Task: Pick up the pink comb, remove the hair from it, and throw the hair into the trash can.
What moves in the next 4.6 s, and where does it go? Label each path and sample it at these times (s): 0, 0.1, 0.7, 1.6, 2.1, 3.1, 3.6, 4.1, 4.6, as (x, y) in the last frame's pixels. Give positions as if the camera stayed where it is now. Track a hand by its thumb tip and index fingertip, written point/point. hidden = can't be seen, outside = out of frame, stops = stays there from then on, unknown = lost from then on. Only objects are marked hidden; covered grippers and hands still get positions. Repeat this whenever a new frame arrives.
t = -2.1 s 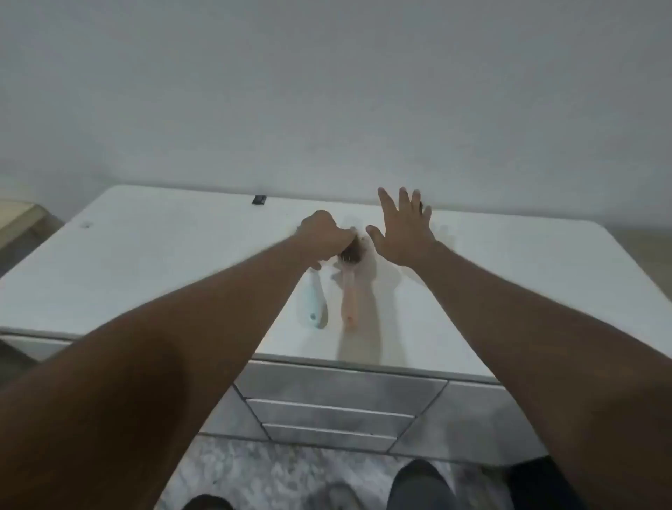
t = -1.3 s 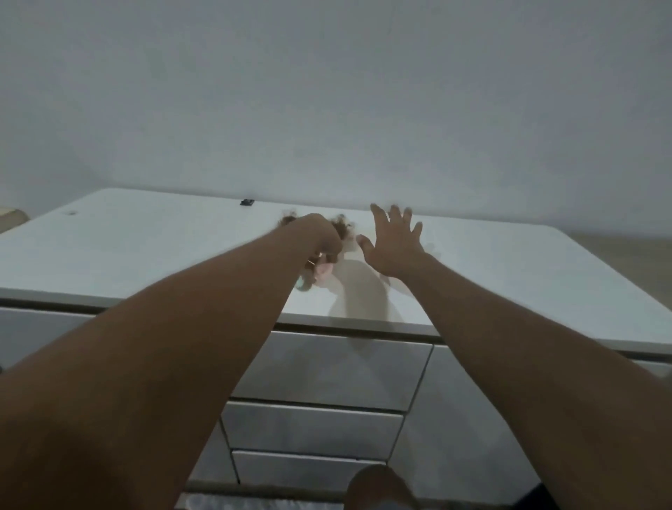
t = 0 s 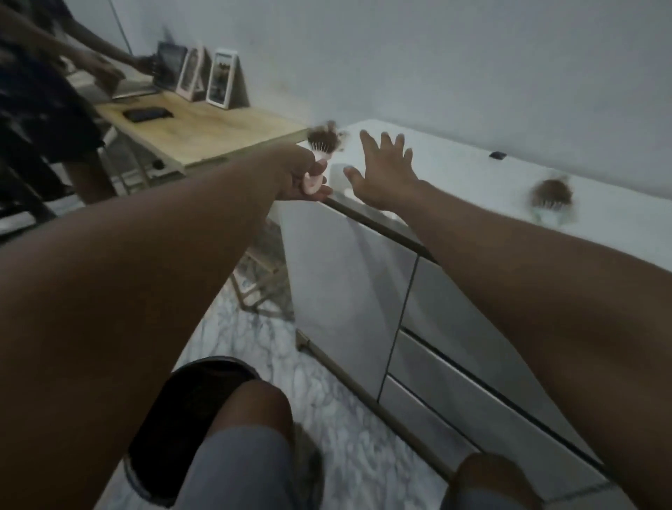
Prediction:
pink hairbrush: (318, 162) (286, 180) (187, 284) (158, 397) (157, 428) (163, 444) (167, 438) (157, 445) (168, 438)
clump of brown hair: (324, 138) (291, 158) (186, 257) (159, 363) (156, 398) (155, 419) (160, 407) (148, 420) (167, 406)
left hand: (326, 171)/(327, 177) (293, 188)/(292, 195) (190, 295)/(195, 299) (162, 411)/(170, 411) (165, 442)/(171, 438) (169, 453)/(175, 447) (172, 446)/(178, 441) (162, 452)/(172, 445) (171, 448)/(180, 441)
right hand: (349, 167)/(369, 132) (321, 183)/(337, 147) (216, 276)/(228, 245) (186, 367)/(194, 347) (175, 397)/(169, 390) (198, 392)/(201, 366) (179, 374)/(179, 382) (203, 406)/(214, 377) (180, 381)/(182, 384)

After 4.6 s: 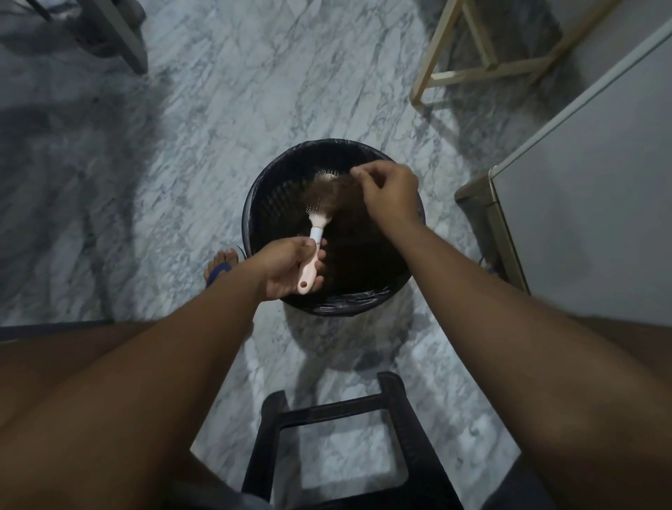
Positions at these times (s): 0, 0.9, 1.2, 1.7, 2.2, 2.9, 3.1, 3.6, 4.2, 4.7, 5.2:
pink hairbrush: (316, 233) (316, 229) (310, 231) (309, 229) (303, 230) (306, 229) (310, 232) (299, 236) (320, 225) (316, 235) (322, 235)
clump of brown hair: (328, 193) (328, 191) (310, 196) (308, 191) (309, 195) (303, 193) (310, 195) (291, 201) (316, 187) (314, 199) (325, 200)
left hand: (315, 245)/(327, 244) (315, 245)/(328, 241) (312, 248)/(324, 244) (309, 246)/(322, 239) (305, 244)/(316, 240) (306, 243)/(318, 240) (310, 247)/(323, 243) (302, 252)/(312, 245) (318, 241)/(333, 237) (317, 250)/(327, 247) (322, 250)/(332, 247)
right hand: (357, 169)/(355, 175) (353, 165)/(351, 185) (403, 126)/(391, 142) (368, 227)/(392, 165) (374, 167)/(370, 162) (352, 231)/(362, 180) (336, 210)/(341, 185) (425, 122)/(418, 124) (341, 209)/(340, 208) (439, 149)/(432, 148) (333, 195)/(341, 173)

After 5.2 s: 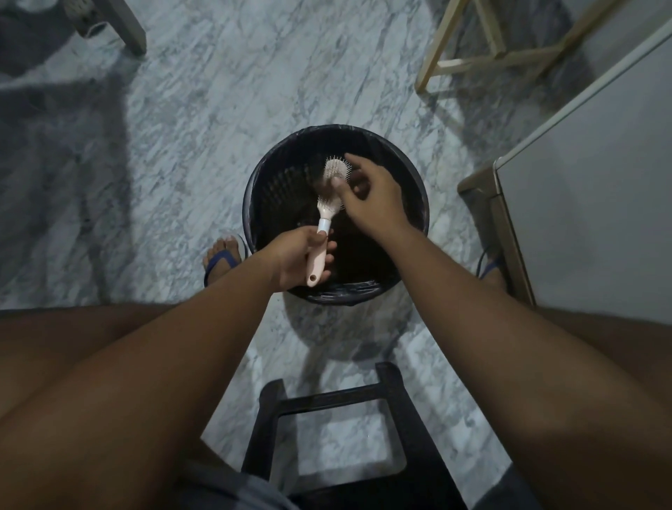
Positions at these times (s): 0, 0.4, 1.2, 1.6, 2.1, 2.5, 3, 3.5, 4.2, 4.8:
pink hairbrush: (324, 223) (324, 226) (326, 227) (311, 228) (325, 222) (320, 227) (320, 224) (331, 218) (334, 228) (330, 220)
clump of brown hair: (329, 187) (329, 189) (342, 181) (390, 122) hidden hidden hidden hidden hidden hidden
right hand: (337, 182)/(345, 159) (370, 132)/(367, 143) (350, 186)/(349, 180) (401, 128)/(396, 127) (345, 200)/(362, 157) (383, 140)/(373, 140) (337, 176)/(356, 146) (370, 155)/(366, 162) (343, 155)/(352, 158) (370, 156)/(371, 160)

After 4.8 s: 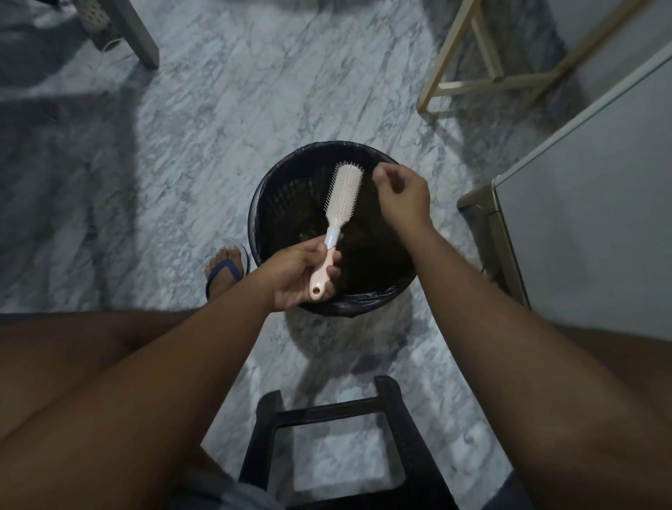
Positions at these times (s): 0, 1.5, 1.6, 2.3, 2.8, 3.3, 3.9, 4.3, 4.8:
pink hairbrush: (333, 231) (333, 226) (333, 231) (327, 241) (330, 240) (335, 247) (332, 246) (341, 237) (331, 230)
left hand: (329, 254)/(343, 240) (329, 248)/(341, 234) (330, 250)/(339, 238) (327, 259)/(337, 249) (324, 265)/(341, 249) (328, 269)/(345, 256) (328, 268)/(341, 253) (336, 258)/(347, 246) (327, 251)/(338, 243)
right hand: (373, 171)/(374, 174) (383, 175)/(374, 177) (388, 168)/(380, 169) (364, 159)/(361, 163) (382, 166)/(362, 179) (380, 154)/(372, 168) (362, 173)/(363, 182) (375, 157)/(377, 164) (346, 197)/(353, 196)

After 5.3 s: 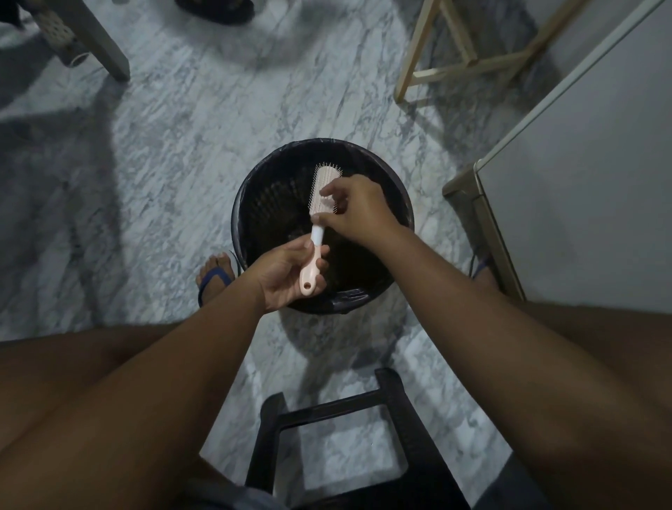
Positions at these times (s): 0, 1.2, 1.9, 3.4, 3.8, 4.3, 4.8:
right hand: (316, 216)/(324, 198) (368, 148)/(355, 158) (336, 204)/(345, 179) (358, 149)/(352, 161) (340, 175)/(338, 178) (342, 187)/(344, 186) (364, 205)/(366, 186)

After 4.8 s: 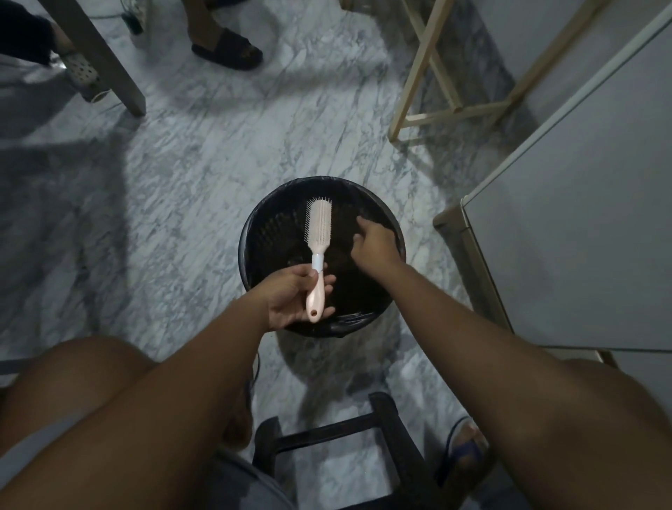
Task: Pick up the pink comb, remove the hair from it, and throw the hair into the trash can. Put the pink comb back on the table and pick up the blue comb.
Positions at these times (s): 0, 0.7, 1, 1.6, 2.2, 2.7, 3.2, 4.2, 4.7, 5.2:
pink hairbrush: (317, 259) (320, 263) (364, 192) hidden hidden hidden hidden hidden hidden hidden
left hand: (320, 279)/(332, 271) (319, 277)/(326, 279) (357, 213)/(362, 222) unknown
right hand: (359, 237)/(361, 220) (337, 267)/(344, 232) (395, 193)/(412, 146) unknown

